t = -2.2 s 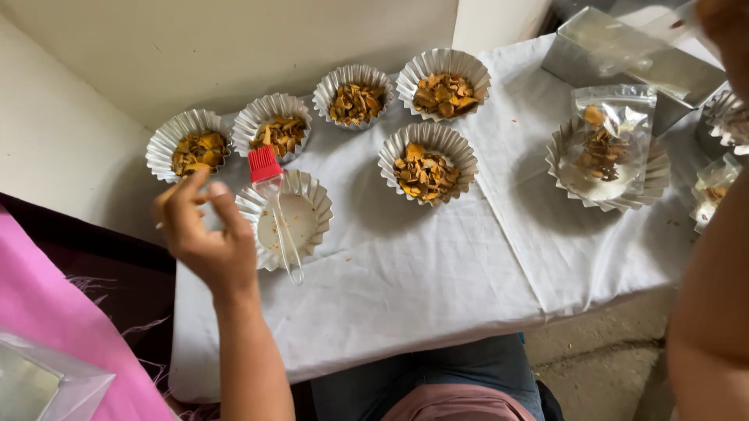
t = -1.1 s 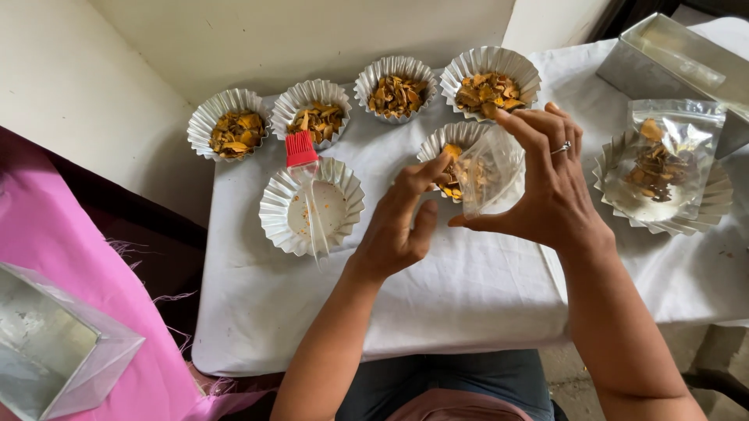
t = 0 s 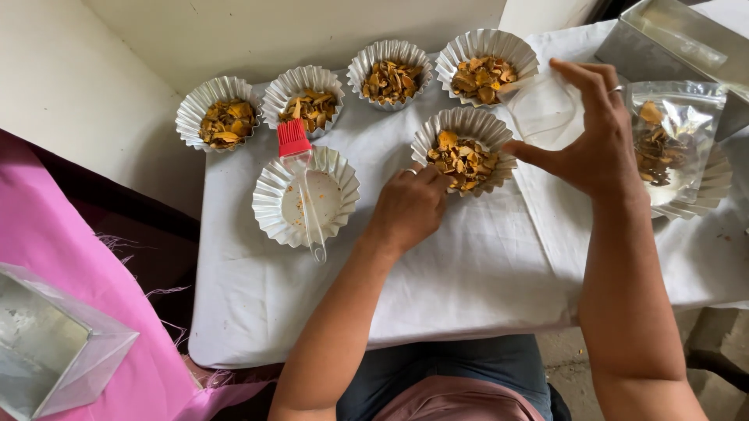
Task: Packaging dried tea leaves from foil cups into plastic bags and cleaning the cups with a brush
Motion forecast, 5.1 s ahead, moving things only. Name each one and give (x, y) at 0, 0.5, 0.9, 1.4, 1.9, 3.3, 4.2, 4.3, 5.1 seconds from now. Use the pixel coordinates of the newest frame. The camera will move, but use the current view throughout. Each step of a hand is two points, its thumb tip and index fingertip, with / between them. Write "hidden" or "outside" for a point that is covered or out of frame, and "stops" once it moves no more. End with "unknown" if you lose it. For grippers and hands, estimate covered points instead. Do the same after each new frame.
clear plastic zip bag: (541, 109) (495, 135) (491, 140) (474, 150) (466, 156) (455, 161) (438, 174) stops
fluted foil cup: (463, 151) (400, 156) (391, 160) (382, 173) (386, 177) (388, 189) stops
bunch of dried tea leaves: (462, 160) (401, 164) (392, 168) (383, 183) (395, 189) (391, 191) (386, 183) (387, 183) (393, 179)
empty fluted foil cup: (305, 195) (305, 195) (296, 198) (285, 201) stops
red silicone brush with clear handle: (303, 186) (303, 186) (294, 181) (285, 186) stops
left hand: (441, 194)/(450, 179) (362, 196)/(374, 190) (349, 202)/(364, 186) (346, 200)/(359, 202) (370, 194)/(382, 164) (372, 176)/(385, 154) (392, 175)/(394, 148) (394, 175)/(394, 147) (384, 168)/(400, 130)
right hand: (503, 149)/(554, 64) (477, 175)/(490, 93) (474, 178)/(484, 96) (453, 191)/(460, 110) (449, 196)/(452, 121) (442, 199)/(444, 126) (423, 209)/(427, 131) stops

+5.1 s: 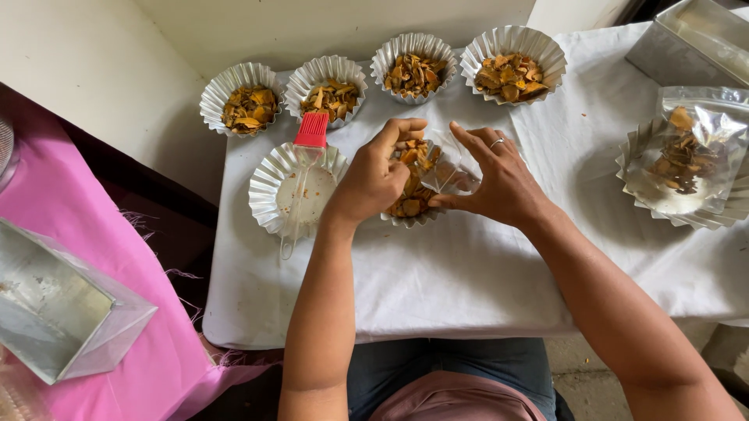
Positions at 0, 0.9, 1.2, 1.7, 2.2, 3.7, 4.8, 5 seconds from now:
clear plastic zip bag: (454, 166) (515, 133) (495, 151) (475, 165) (473, 165) (470, 159) (482, 152) (476, 155)
bunch of dried tea leaves: (413, 172) (416, 191) (418, 188) (424, 185) (422, 181) (459, 162) (477, 159) (474, 161)
left hand: (405, 160)/(423, 123) (422, 138)/(422, 142) (423, 178)/(420, 161) (432, 203)/(423, 174) (433, 197)/(420, 179) (453, 189)/(444, 163) (399, 196)/(408, 181) (396, 213)/(405, 187)
right hand: (437, 204)/(454, 126) (474, 185)/(524, 89) (464, 186)/(491, 109) (457, 203)/(464, 127) (458, 205)/(465, 129) (446, 199)/(468, 120) (457, 190)/(476, 114) (454, 193)/(472, 119)

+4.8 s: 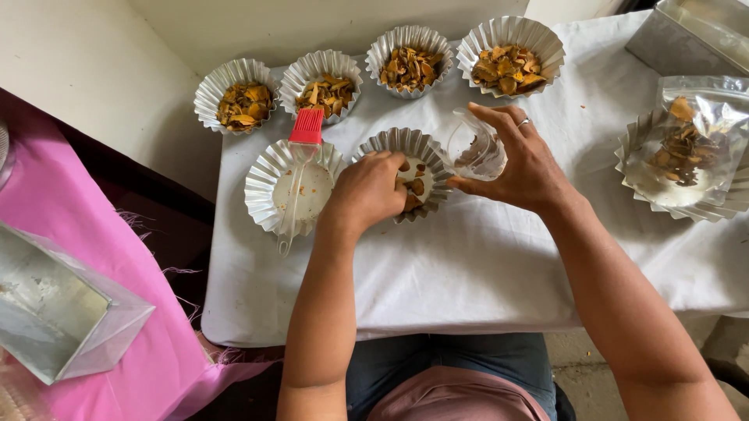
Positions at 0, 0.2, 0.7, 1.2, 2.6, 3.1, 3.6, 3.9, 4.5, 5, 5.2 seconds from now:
clear plastic zip bag: (477, 146) (472, 149) (464, 158) (456, 160) (519, 121) (502, 135) (492, 138) (489, 140) (483, 143) stops
bunch of dried tea leaves: (473, 153) (469, 155) (470, 166) (464, 166) (508, 125) (498, 138) (488, 140) (486, 142) (481, 146) stops
left hand: (395, 192)/(404, 176) (392, 209)/(401, 182) (410, 197)/(413, 183) (413, 162)/(415, 147) (417, 138)/(412, 137) (417, 180)/(420, 170) (420, 199)/(415, 185) (407, 203)/(400, 177) (414, 184)/(425, 174) (405, 205)/(424, 186) (409, 201)/(423, 187)
right hand: (453, 184)/(471, 107) (450, 188)/(467, 112) (444, 196)/(453, 121) (440, 194)/(451, 120) (485, 171)/(540, 73) (471, 171)/(511, 85) (458, 176)/(495, 88) (457, 178)/(494, 90) (451, 182)/(483, 92) stops

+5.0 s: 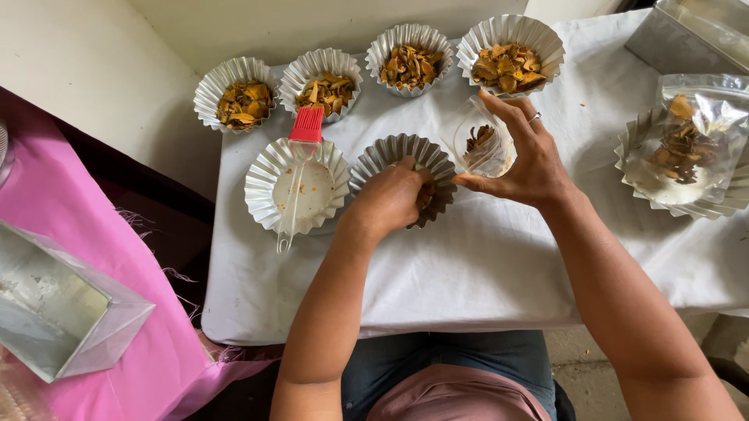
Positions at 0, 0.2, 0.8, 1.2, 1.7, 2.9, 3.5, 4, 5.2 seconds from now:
clear plastic zip bag: (483, 143) (483, 143) (470, 153) (462, 160) (472, 149) (471, 149) (465, 153) (474, 147) (473, 148)
bunch of dried tea leaves: (480, 144) (479, 144) (465, 151) (454, 155) (460, 151) (459, 150) (454, 154) (462, 147) (461, 149)
left hand: (406, 202)/(426, 184) (411, 199)/(424, 185) (411, 161)/(411, 154) (436, 150)/(437, 135) (408, 140)/(417, 128) (415, 175)/(417, 171) (424, 139)/(428, 126) (400, 203)/(410, 192) (421, 192)/(420, 177)
right hand: (452, 181)/(482, 90) (451, 181)/(481, 91) (445, 192)/(463, 105) (439, 198)/(452, 112) (447, 190)/(466, 102) (446, 189)/(467, 102) (443, 192)/(462, 103) (447, 186)/(470, 98) (446, 189)/(469, 100)

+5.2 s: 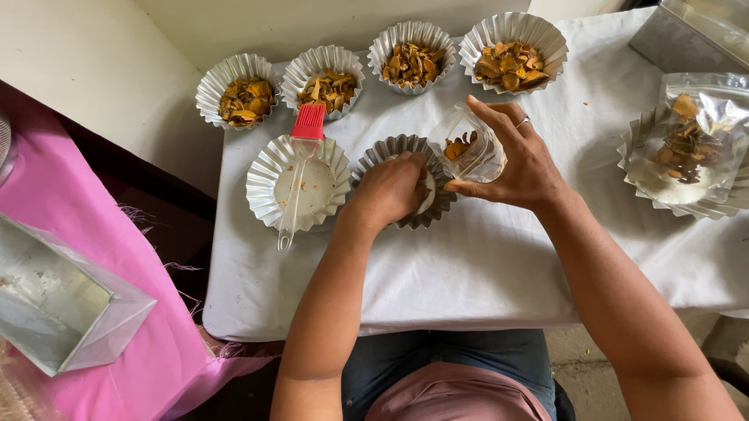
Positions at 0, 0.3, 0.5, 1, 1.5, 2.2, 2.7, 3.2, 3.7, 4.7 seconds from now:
clear plastic zip bag: (473, 146) (471, 146) (472, 145) (471, 145) (470, 146) (469, 157) (469, 156) (472, 154) (488, 169) (480, 176)
bunch of dried tea leaves: (461, 147) (459, 147) (460, 146) (459, 146) (459, 147) (457, 157) (476, 161) (476, 161) (488, 173) (474, 178)
left hand: (421, 190)/(420, 175) (420, 190)/(417, 182) (421, 191)/(417, 185) (429, 190)/(427, 180) (423, 194)/(426, 181) (443, 147)/(440, 145) (478, 197)/(460, 161) (461, 170)/(456, 163) (474, 191)/(477, 182) (472, 166)/(464, 170)
right hand: (446, 187)/(469, 97) (445, 187)/(467, 98) (445, 186)/(467, 98) (446, 187)/(467, 98) (445, 188)/(466, 99) (445, 201)/(461, 108) (451, 194)/(470, 114) (445, 192)/(470, 107) (488, 133)/(488, 141) (474, 150)/(479, 145)

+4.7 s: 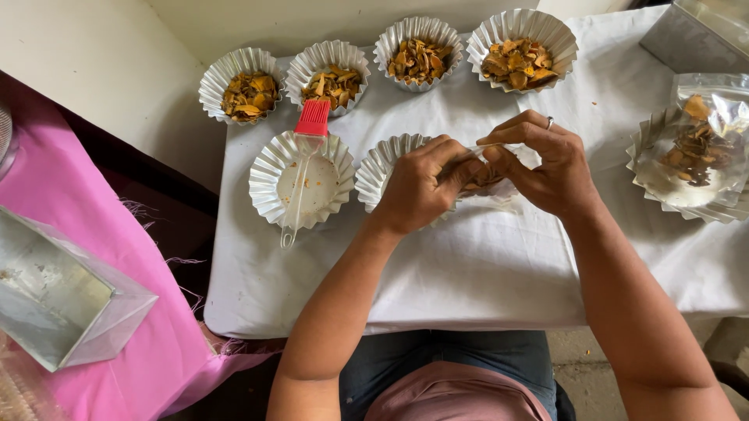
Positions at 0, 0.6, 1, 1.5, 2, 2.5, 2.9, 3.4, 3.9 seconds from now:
clear plastic zip bag: (489, 175) (493, 180) (497, 178) (396, 132) (472, 158) (476, 159) (471, 155) (390, 129) (399, 168)
fluted foil cup: (407, 179) (407, 179) (407, 179) (407, 179) (407, 179) (407, 179) (407, 179) (407, 179) (431, 196)
bunch of dried tea leaves: (483, 178) (486, 190) (489, 190) (398, 143) (475, 165) (483, 166) (468, 165) (396, 141) (400, 181)
left hand: (482, 165)/(473, 170) (481, 174)/(466, 181) (479, 171)/(471, 179) (362, 112)/(360, 140) (442, 142)/(444, 162) (424, 134)/(457, 143) (448, 166)/(447, 123) (332, 116)/(339, 96) (360, 138)/(371, 119)
right hand: (484, 149)/(488, 145) (486, 156)/(493, 155) (488, 164)/(501, 146) (465, 181)/(490, 110) (427, 205)/(493, 104) (436, 199)/(482, 114) (431, 196)/(474, 108) (498, 126)/(503, 121) (477, 178)/(473, 173)

